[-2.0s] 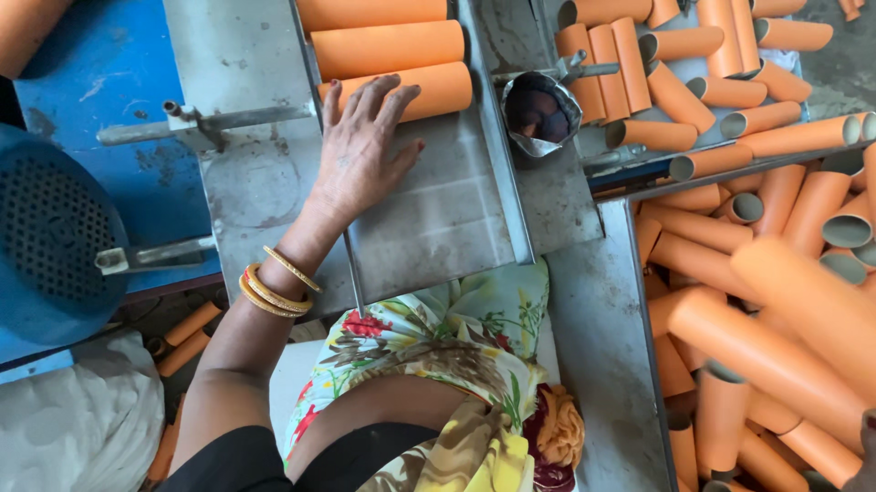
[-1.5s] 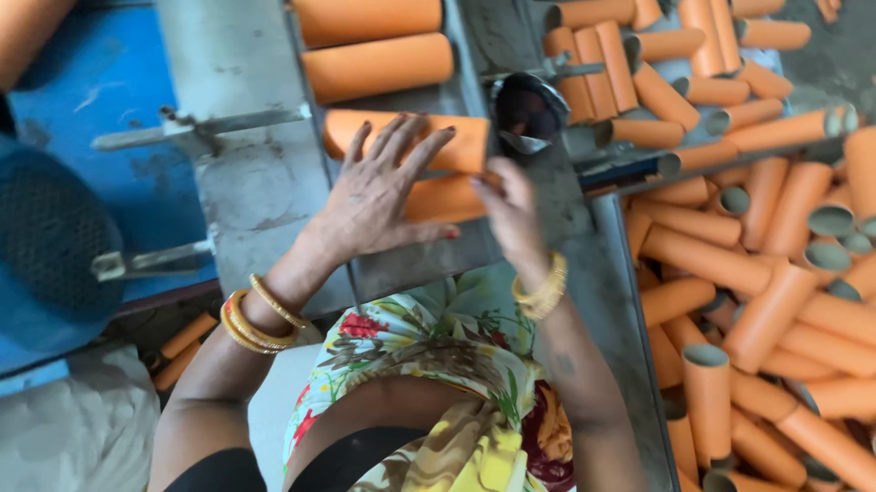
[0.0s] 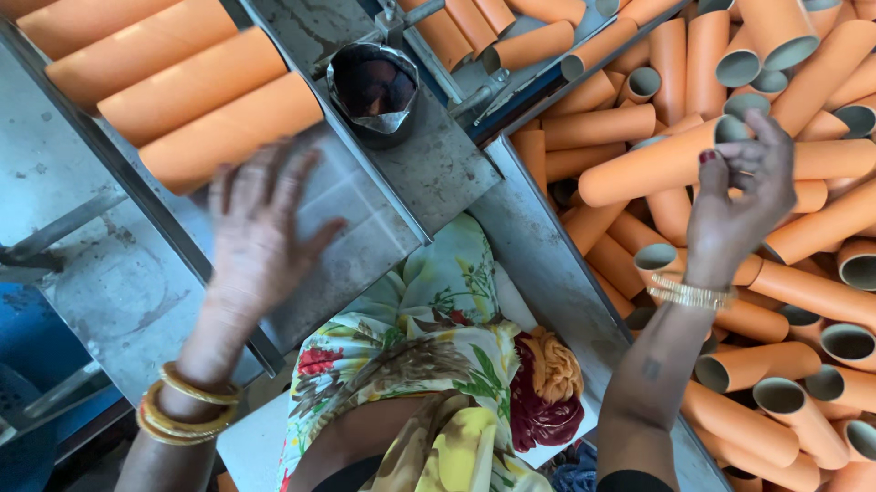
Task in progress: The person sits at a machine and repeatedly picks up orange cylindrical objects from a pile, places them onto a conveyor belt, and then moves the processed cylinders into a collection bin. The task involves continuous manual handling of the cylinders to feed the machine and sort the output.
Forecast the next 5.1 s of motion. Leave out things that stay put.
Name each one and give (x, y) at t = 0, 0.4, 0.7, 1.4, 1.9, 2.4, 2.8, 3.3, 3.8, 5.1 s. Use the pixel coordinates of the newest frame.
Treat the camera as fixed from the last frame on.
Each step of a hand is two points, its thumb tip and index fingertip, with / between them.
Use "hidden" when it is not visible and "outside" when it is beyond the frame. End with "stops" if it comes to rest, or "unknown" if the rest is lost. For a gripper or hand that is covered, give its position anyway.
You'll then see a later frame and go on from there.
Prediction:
orange cardboard tube: (233, 133) (247, 101) (247, 101) (247, 101) (247, 101) (247, 101) (247, 101) (247, 101) (247, 101) hidden
orange cardboard tube: (654, 163) (447, 199) (264, 143) (232, 143) (270, 106) (270, 106) (270, 106) (270, 106) (270, 106) hidden
orange cardboard tube: hidden hidden hidden (632, 179) (448, 240) (269, 164) (220, 123) stops
orange cardboard tube: hidden hidden hidden hidden (689, 302) (681, 288) (656, 253) (644, 246) (644, 246) hidden
orange cardboard tube: hidden hidden hidden hidden hidden hidden hidden (612, 273) (518, 319) (217, 92)
left hand: (341, 228)/(310, 150) (407, 253)/(409, 159) (257, 201)/(214, 126) (304, 213)/(267, 141) (405, 283)/(418, 205) (250, 211)/(216, 146) (395, 262)/(396, 190) (398, 273)/(404, 211) (460, 334)/(503, 255) (322, 271)/(259, 174)
right hand: (712, 159)/(747, 122) (559, 204)/(560, 185) (535, 167)/(558, 122) (636, 194)/(669, 207) (596, 264)/(627, 226) (714, 274)/(711, 267) (672, 273)/(695, 247) (615, 295)/(616, 253) (535, 367)/(567, 281) (475, 197)/(489, 152)

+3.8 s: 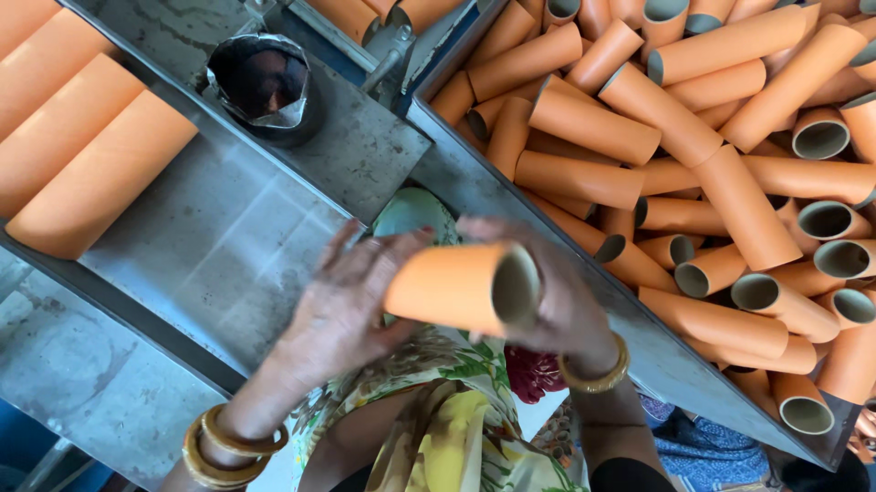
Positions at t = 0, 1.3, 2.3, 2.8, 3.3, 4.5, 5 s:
orange cardboard tube: (458, 287) (53, 142) (53, 142) (53, 142) (53, 142) (53, 142) hidden
orange cardboard tube: hidden (175, 244) (146, 176) (148, 178) (139, 178) outside outside
orange cardboard tube: hidden (234, 292) (218, 205) (215, 208) (206, 207) (25, 115) (25, 115)
orange cardboard tube: hidden hidden (590, 109) (554, 116) (568, 98) (173, 178) (91, 162)
orange cardboard tube: hidden hidden hidden hidden hidden (580, 113) (371, 227)
left hand: (409, 316)/(421, 228) (229, 301)/(118, 222) (228, 255)/(149, 208) (226, 256)/(151, 203) (212, 249)/(140, 198) (174, 241)/(110, 203) (355, 289)/(335, 198)
right hand: (480, 334)/(486, 239) (380, 174)/(377, 121) (627, 173)/(649, 132) (594, 188)/(576, 133) (600, 119)/(603, 99) (619, 109)/(630, 78) (441, 245)/(433, 228)

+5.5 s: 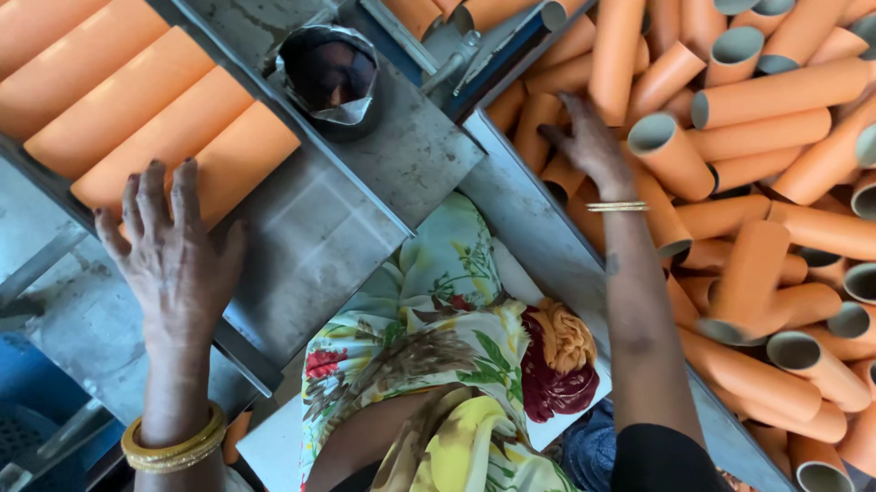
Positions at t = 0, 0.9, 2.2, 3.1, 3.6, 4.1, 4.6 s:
orange cardboard tube: (239, 164) (118, 132) stops
orange cardboard tube: hidden (542, 213) (193, 160) (113, 131) stops
orange cardboard tube: hidden hidden (631, 165) (86, 278) (191, 192) (173, 169) (159, 152)
orange cardboard tube: hidden hidden (564, 170) (253, 255) (264, 221) (246, 191) (206, 198)
left hand: (235, 229)/(184, 173) (387, 301)/(352, 214) (235, 210)/(185, 158) (294, 291)/(217, 200) (276, 263)/(215, 179) (246, 239)/(193, 177) (336, 278)/(288, 197)
right hand: (541, 131)/(565, 88) (627, 258)/(638, 270) (601, 169)/(591, 153) (310, 183)/(283, 176) (310, 173)/(266, 136) (582, 145)/(599, 93) (601, 194)/(680, 153)

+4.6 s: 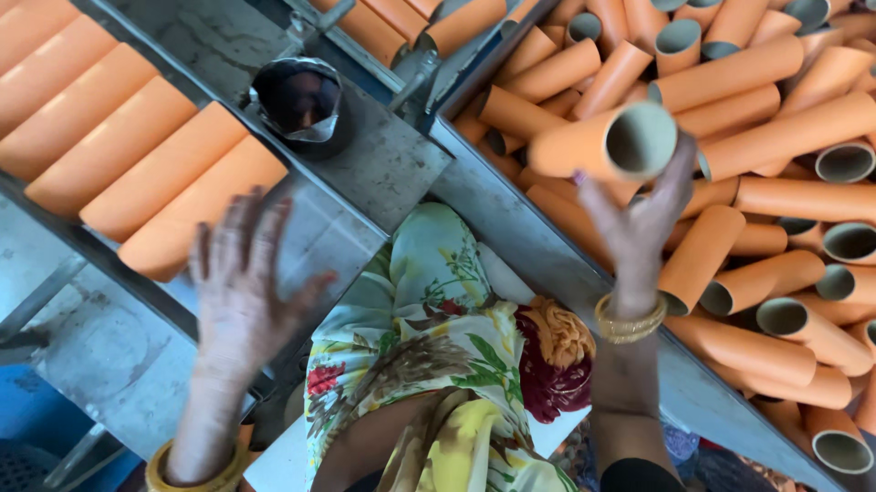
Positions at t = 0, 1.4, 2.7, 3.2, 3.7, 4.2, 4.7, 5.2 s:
orange cardboard tube: (203, 208) (122, 144) (122, 144) (122, 144) (122, 144) (122, 144) hidden hidden
orange cardboard tube: (602, 144) (238, 192) (108, 162) stops
orange cardboard tube: hidden hidden (209, 238) (138, 178) stops
orange cardboard tube: hidden hidden (466, 280) (411, 304) (221, 198) (214, 188) (144, 163) (144, 163)
orange cardboard tube: hidden hidden hidden (540, 125) (540, 125) (536, 114) (574, 216) (271, 218)
orange cardboard tube: hidden hidden hidden hidden hidden hidden (618, 136) (402, 307)
left hand: (332, 280)/(280, 205) (238, 240)/(197, 207) (254, 268)/(201, 201) (386, 350)/(389, 256) (219, 247)/(169, 192) (220, 230)/(168, 184) (330, 283)/(285, 213) (270, 272)/(229, 196)
right hand: (576, 178)/(644, 131) (591, 243)/(610, 200) (524, 298)/(546, 238) (435, 330)/(433, 267) (589, 143)/(614, 113) (588, 133)/(597, 101) (684, 210)/(685, 191) (463, 274)/(448, 271)

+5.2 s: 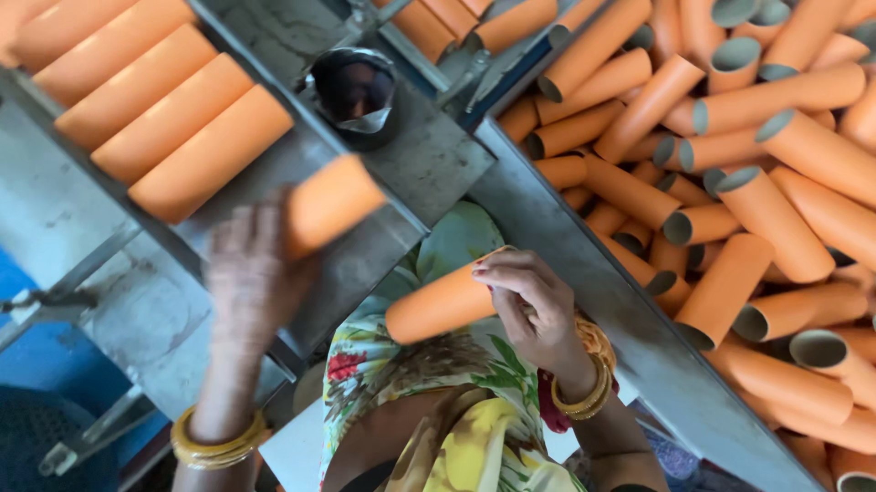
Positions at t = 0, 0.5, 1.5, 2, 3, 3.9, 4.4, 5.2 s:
orange cardboard tube: (324, 208) (217, 123) (217, 123) (217, 123) (217, 123) (217, 123) hidden hidden
orange cardboard tube: (449, 298) (499, 275) (298, 175) (231, 185) (262, 106) (262, 106) (262, 106) hidden
orange cardboard tube: hidden hidden (871, 219) (499, 185) (253, 192) (213, 144) stops
orange cardboard tube: hidden hidden (726, 200) (504, 260) (318, 210) (253, 157) stops
orange cardboard tube: hidden hidden hidden hidden hidden (615, 173) (330, 214) (262, 202)
left hand: (310, 261)/(282, 186) (437, 347)/(454, 260) (283, 221)/(245, 183) (285, 220)/(239, 172) (317, 249)/(272, 187) (409, 290)/(395, 217) (318, 269)/(285, 195) (316, 249)/(274, 191)
right hand: (497, 276)/(484, 272) (508, 298)/(506, 297) (764, 210)/(785, 176) (592, 223)/(608, 222) (604, 227)/(605, 184) (695, 221)/(685, 181) (590, 153)/(595, 123) (655, 202)/(672, 200)

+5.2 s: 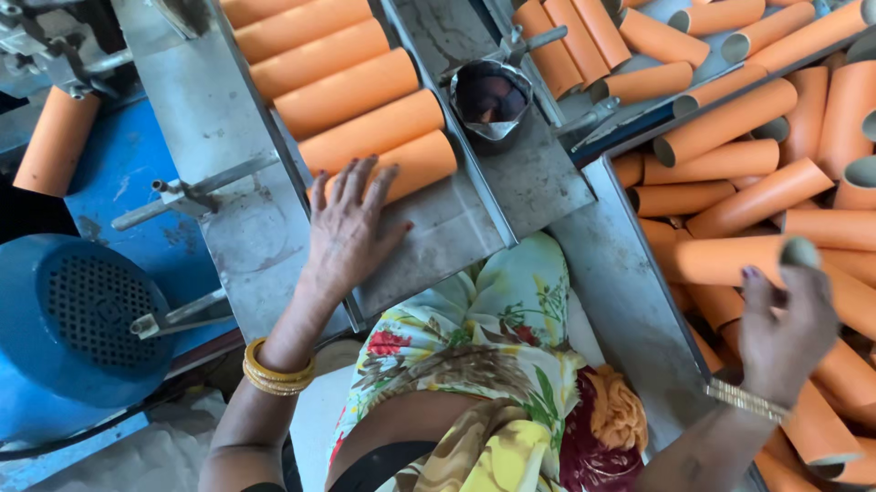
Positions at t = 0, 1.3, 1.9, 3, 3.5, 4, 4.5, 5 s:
orange cardboard tube: (386, 171) (448, 142) (448, 142) (448, 142) (448, 142) hidden hidden hidden
orange cardboard tube: (739, 260) (397, 195) (389, 161) (369, 131) stops
orange cardboard tube: hidden (777, 389) (813, 384) (409, 183) (386, 164) stops
orange cardboard tube: hidden hidden (874, 348) (644, 349) (547, 301) (417, 201) (422, 182) (400, 161)
orange cardboard tube: hidden hidden hidden (751, 255) (751, 255) (711, 268) (741, 314) (672, 328)
orange cardboard tube: hidden hidden hidden (844, 280) (844, 280) (821, 270) (862, 340) (616, 389)
left hand: (408, 228)/(393, 165) (367, 228)/(357, 187) (383, 223)/(371, 182) (404, 227)/(388, 174) (471, 335)/(497, 263) (383, 244)/(373, 186) (401, 243)/(395, 189) (527, 383)/(571, 305)
right hand: (752, 285)/(772, 288) (820, 443)/(865, 406) outside (645, 391)/(661, 359) (630, 284)/(634, 257) (772, 278)/(779, 256) (826, 374)/(815, 363) (697, 386)/(705, 410)

